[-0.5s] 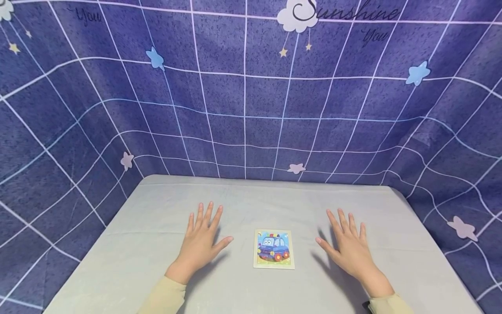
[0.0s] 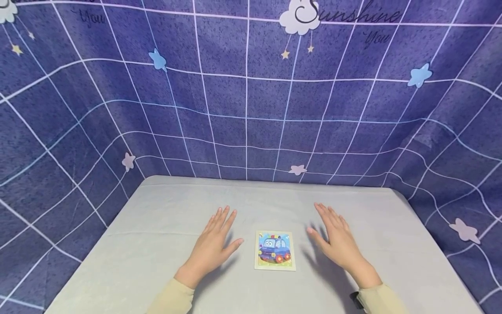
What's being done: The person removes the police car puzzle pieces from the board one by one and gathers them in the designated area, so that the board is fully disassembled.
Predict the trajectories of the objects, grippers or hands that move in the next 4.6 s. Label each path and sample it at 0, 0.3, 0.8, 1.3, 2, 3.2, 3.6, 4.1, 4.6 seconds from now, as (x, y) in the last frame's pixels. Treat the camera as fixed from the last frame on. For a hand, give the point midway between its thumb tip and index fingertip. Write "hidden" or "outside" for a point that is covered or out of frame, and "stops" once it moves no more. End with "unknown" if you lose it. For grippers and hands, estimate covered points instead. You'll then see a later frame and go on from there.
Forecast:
light blue sky corner puzzle piece: (264, 239) (264, 239) (264, 239) (264, 239) (263, 239) (273, 230) (295, 219) (303, 224) (302, 225)
left hand: (233, 225) (241, 230) (257, 250) (268, 268) (266, 272) (265, 272) unknown
right hand: (307, 217) (300, 214) (282, 216) (261, 230) (256, 237) (269, 228) (291, 218) (298, 224) (298, 224)

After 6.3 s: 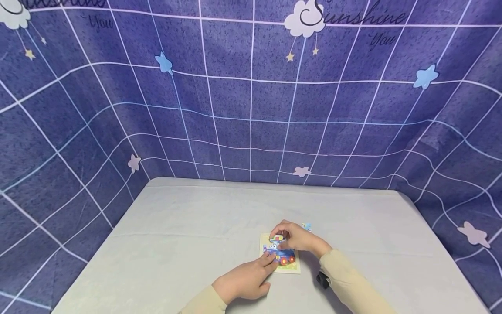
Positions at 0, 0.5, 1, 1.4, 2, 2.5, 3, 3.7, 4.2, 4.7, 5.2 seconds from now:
puzzle piece with police roof lights: (278, 238) (280, 238) (299, 225) (321, 226) stops
light blue corner puzzle piece with car roof edge: (290, 242) (290, 242) (290, 242) (290, 242) (290, 242) (290, 242) (290, 242) (289, 242) (289, 240) (297, 235) (332, 223)
right hand: (269, 243) (274, 238) (295, 224) (316, 223) (318, 227) (317, 224) (288, 233) (281, 246) (283, 239) (291, 232) (326, 219)

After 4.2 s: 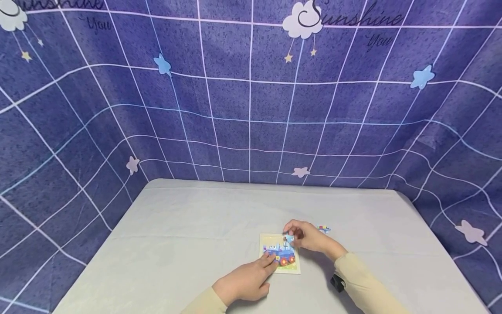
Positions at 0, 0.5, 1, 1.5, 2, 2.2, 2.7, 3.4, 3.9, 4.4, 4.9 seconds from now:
light blue corner puzzle piece with car roof edge: (289, 240) (296, 235) (331, 222) (340, 228) stops
puzzle piece with car hood and eye: (269, 249) (269, 249) (269, 249) (269, 249) (269, 249) (269, 249) (269, 249) (268, 250) (269, 250) (270, 247) (299, 235)
right hand: (283, 239) (291, 233) (325, 219) (334, 226) (333, 227) (333, 223) (307, 217) (264, 247) (262, 251) (264, 245) (294, 233)

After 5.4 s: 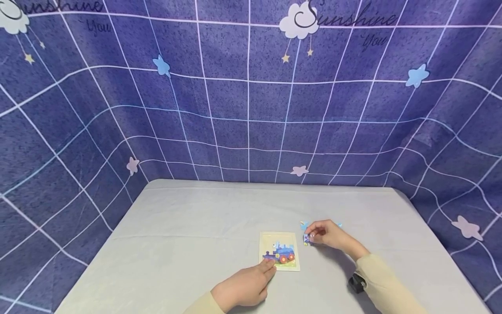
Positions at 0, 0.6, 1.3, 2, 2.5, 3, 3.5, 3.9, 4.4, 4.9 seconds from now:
puzzle piece with car windshield and headlight: (278, 249) (278, 249) (279, 248) (279, 248) (280, 246) (288, 239) (320, 233) (327, 239) stops
right hand: (304, 238) (303, 238) (274, 245) (274, 249) (273, 247) (284, 237) (314, 230) (322, 236) (322, 237) (303, 236)

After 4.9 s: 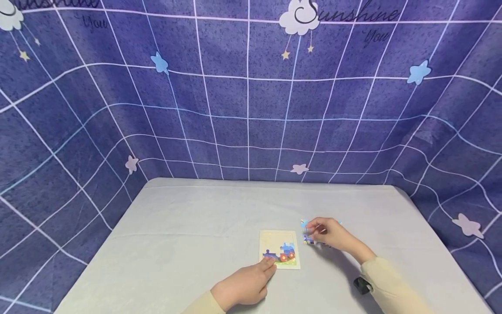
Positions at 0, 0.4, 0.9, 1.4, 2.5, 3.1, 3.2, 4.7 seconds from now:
puzzle piece with blue car side: (289, 248) (289, 247) (289, 247) (289, 247) (344, 237) (343, 241) stops
left hand: (267, 278) (266, 278) (266, 278) (266, 278) (266, 278) (267, 279) (267, 279) (281, 284)
right hand: (304, 234) (286, 245) (284, 248) (284, 246) (339, 235) (338, 239) (338, 239) (265, 253)

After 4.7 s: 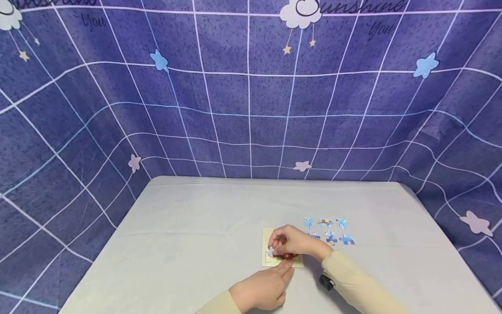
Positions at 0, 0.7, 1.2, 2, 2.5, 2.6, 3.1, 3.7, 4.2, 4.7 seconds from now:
purple and yellow bumper corner puzzle piece: (271, 254) (301, 242) (316, 255) stops
puzzle piece with red wheel and grass: (284, 256) (284, 256) (284, 256) (284, 256) (282, 256) (282, 256) (282, 256) (307, 244) (335, 252) (335, 254)
right hand: (267, 252) (298, 236) (313, 249) (297, 240) (277, 249) (276, 249) (275, 253) (300, 238) (330, 247) (329, 253)

